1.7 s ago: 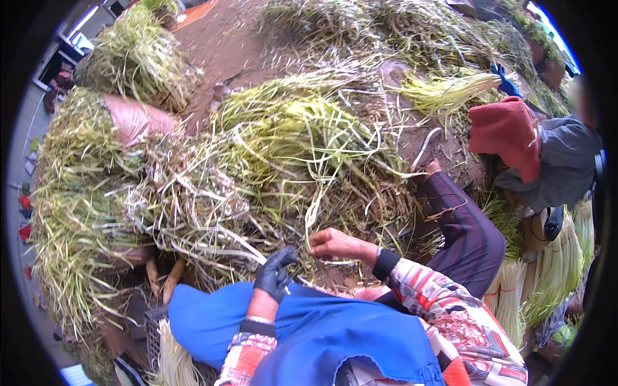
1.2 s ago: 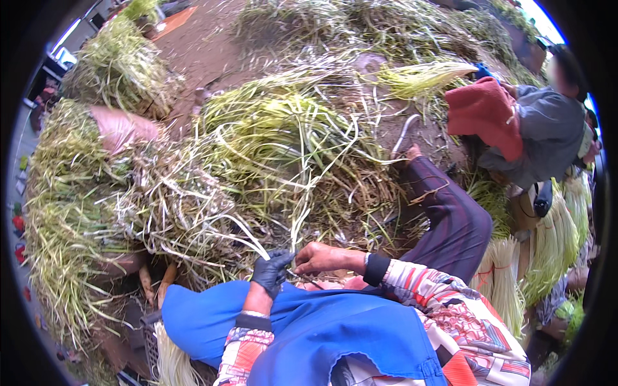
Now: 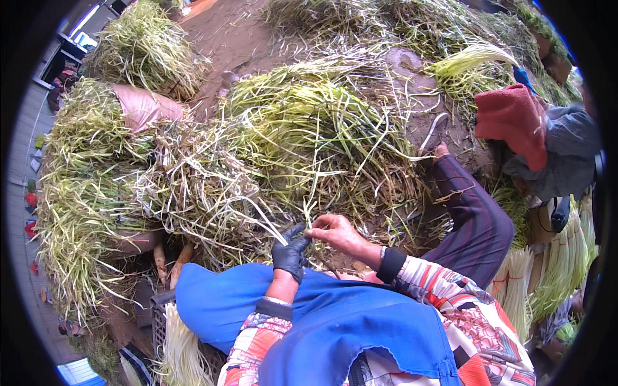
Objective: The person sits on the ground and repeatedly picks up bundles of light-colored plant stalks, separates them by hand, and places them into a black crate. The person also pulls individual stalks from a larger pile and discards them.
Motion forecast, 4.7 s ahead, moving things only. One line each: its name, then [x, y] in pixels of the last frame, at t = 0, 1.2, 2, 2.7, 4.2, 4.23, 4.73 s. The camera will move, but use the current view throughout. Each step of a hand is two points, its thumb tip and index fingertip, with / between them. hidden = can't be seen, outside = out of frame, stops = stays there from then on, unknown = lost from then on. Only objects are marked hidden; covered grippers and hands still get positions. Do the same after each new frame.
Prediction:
bunch of peeled pale stalks: [272, 230] [259, 227] [285, 226] [276, 225] [231, 221] [233, 220] [237, 222]
pale green stalk: hidden [303, 167] [318, 223] [290, 219] [294, 219] [295, 220] [306, 222]
left hand: [307, 235]/[301, 224] [276, 229]/[283, 226] [317, 235]/[319, 233] [302, 229]/[308, 227] [246, 217]/[252, 211] [250, 217]/[256, 211] [255, 219]/[264, 213]
right hand: [309, 231]/[312, 231] [334, 181]/[334, 182] [332, 270]/[335, 266] [318, 234]/[316, 236] [390, 218]/[393, 213] [383, 225]/[387, 212] [370, 205]/[371, 218]

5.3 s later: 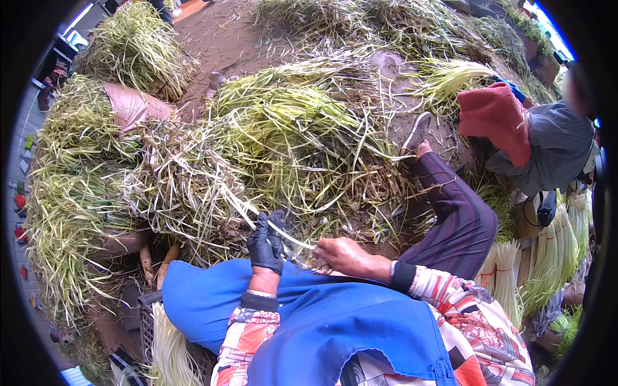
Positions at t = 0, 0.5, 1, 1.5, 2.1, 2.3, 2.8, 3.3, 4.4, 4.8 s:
bunch of peeled pale stalks: [243, 214] [218, 224] [256, 219] [271, 224] [246, 215] [224, 219] [248, 214] [229, 217] [232, 223] [262, 215]
pale green stalk: [288, 237] [258, 248] hidden hidden hidden hidden hidden hidden hidden hidden
pale green stalk: [323, 207] [321, 209] [295, 196] [290, 213] [285, 232] [280, 234] [294, 231] [282, 227] hidden hidden
left hand: [264, 216]/[277, 216] [232, 221]/[246, 218] [284, 222]/[288, 221] [296, 229]/[301, 227] [265, 220]/[271, 217] [238, 216]/[243, 210] [267, 213]/[273, 208] [246, 210]/[252, 210] [247, 223]/[260, 218] [284, 221]/[298, 221]
right hand: [314, 252]/[321, 253] [349, 208]/[349, 204] [332, 213]/[337, 210] [301, 242]/[308, 246] [331, 227]/[329, 232] [388, 247]/[392, 252] [300, 227]/[296, 225] [410, 285]/[407, 286] [361, 188]/[361, 189] [353, 193]/[354, 191]

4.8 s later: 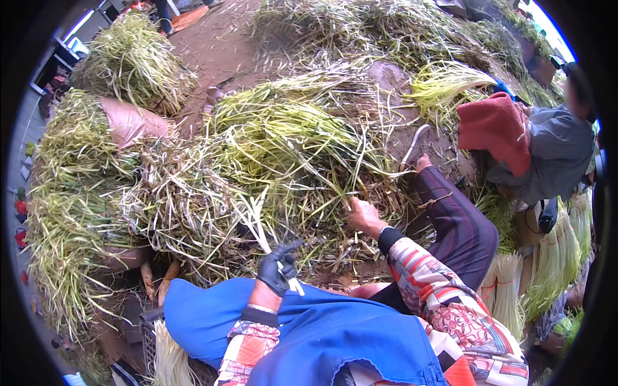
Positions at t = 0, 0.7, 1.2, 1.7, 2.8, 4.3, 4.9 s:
bunch of peeled pale stalks: [261, 236] [269, 239] [267, 246] [242, 242] [185, 259] [247, 249] [261, 245]
pale green stalk: [328, 183] [299, 227] [287, 227] [287, 253] hidden hidden hidden
pale green stalk: hidden hidden hidden hidden hidden [355, 171] [285, 238]
left hand: [282, 243]/[296, 241] [294, 242]/[296, 245] [293, 249]/[296, 249] [261, 234]/[267, 228] [196, 256]/[201, 247] [268, 255]/[285, 251] [289, 253]/[293, 253]
right hand: [352, 211]/[353, 209] [314, 285]/[319, 279] [303, 262]/[304, 263] [384, 237]/[384, 237] [392, 132]/[388, 132] [360, 196]/[360, 195] [307, 282]/[308, 277]

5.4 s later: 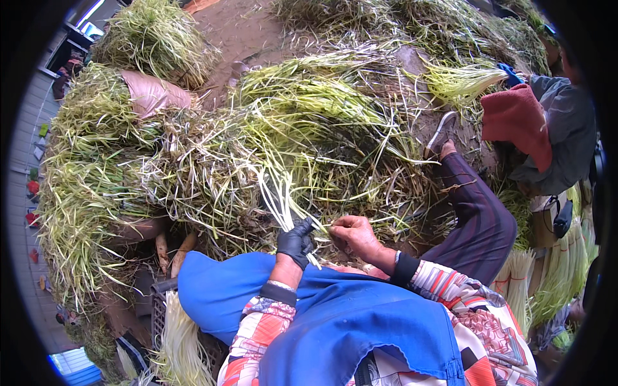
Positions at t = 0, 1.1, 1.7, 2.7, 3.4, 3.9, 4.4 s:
bunch of peeled pale stalks: [284, 216] [245, 214] [264, 204] [299, 215] [301, 223] [274, 221] [280, 211]
pale green stalk: hidden hidden [386, 146] [370, 187] [326, 210] [317, 240] [317, 242]
left hand: [307, 217]/[307, 221] [261, 208]/[264, 206] [271, 204]/[289, 204] [322, 223]/[328, 223] [321, 235]/[323, 234] [292, 222]/[299, 221] [302, 212]/[308, 213]
right hand: [332, 229]/[330, 232] [428, 255]/[419, 248] [331, 245]/[339, 249] [365, 229]/[366, 229] [326, 225]/[325, 228] [367, 230]/[365, 234] [410, 200]/[415, 177]

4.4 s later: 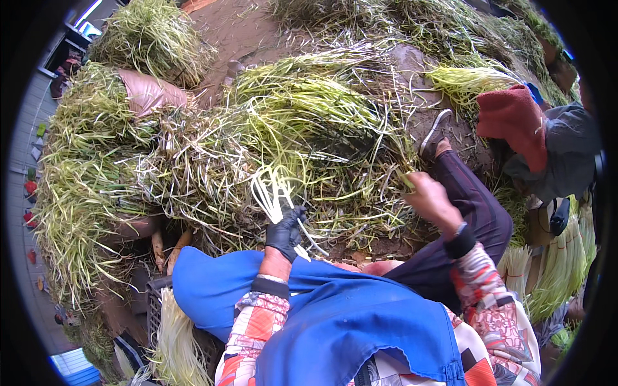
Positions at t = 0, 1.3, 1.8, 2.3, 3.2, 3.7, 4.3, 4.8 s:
bunch of peeled pale stalks: [273, 207] [228, 207] [249, 204] [254, 205] [247, 211] [225, 209] [238, 211] [253, 210]
left hand: [295, 208]/[301, 209] [235, 216]/[251, 203] [263, 213]/[277, 205] [272, 213]/[286, 207] [261, 213]/[276, 207] [239, 207]/[254, 197] [253, 210]/[269, 204] [271, 213]/[289, 209]
right hand: [404, 196]/[409, 173] [389, 150]/[388, 136] [321, 214]/[322, 211] [370, 167]/[379, 156] [417, 177]/[423, 171] [386, 224]/[386, 219] [408, 219]/[409, 219] [377, 201]/[377, 202]

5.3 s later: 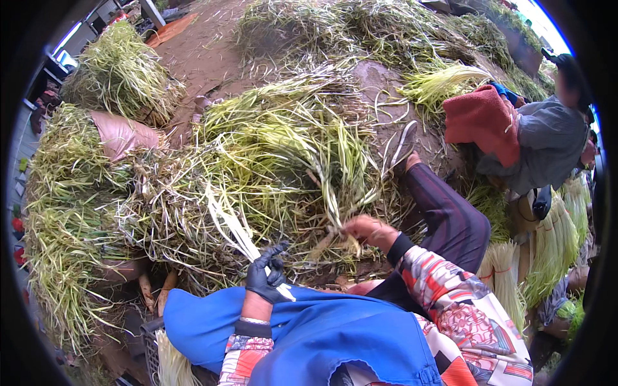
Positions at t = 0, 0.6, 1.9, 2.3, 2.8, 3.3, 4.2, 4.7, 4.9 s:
bunch of peeled pale stalks: [246, 245] [265, 238] [281, 226] [239, 232] [244, 236] [199, 238] [221, 243] [227, 238] [225, 238]
pale green stalk: [331, 205] [316, 218] [293, 217] [297, 236] [284, 241] [262, 242] [277, 263] stops
left hand: [270, 248]/[282, 244] [295, 244]/[298, 241] [303, 229]/[302, 230] [265, 225]/[269, 224] [268, 230]/[273, 229] [209, 230]/[217, 226] [243, 235]/[250, 235] [252, 234]/[259, 236] [247, 232]/[255, 234]
right hand: [339, 231]/[340, 234] [335, 251]/[332, 247] [309, 235]/[311, 239] [358, 220]/[358, 218] [299, 249]/[299, 241] [358, 217]/[360, 219] [300, 217]/[303, 223] [283, 228]/[289, 231] [313, 197]/[317, 214]

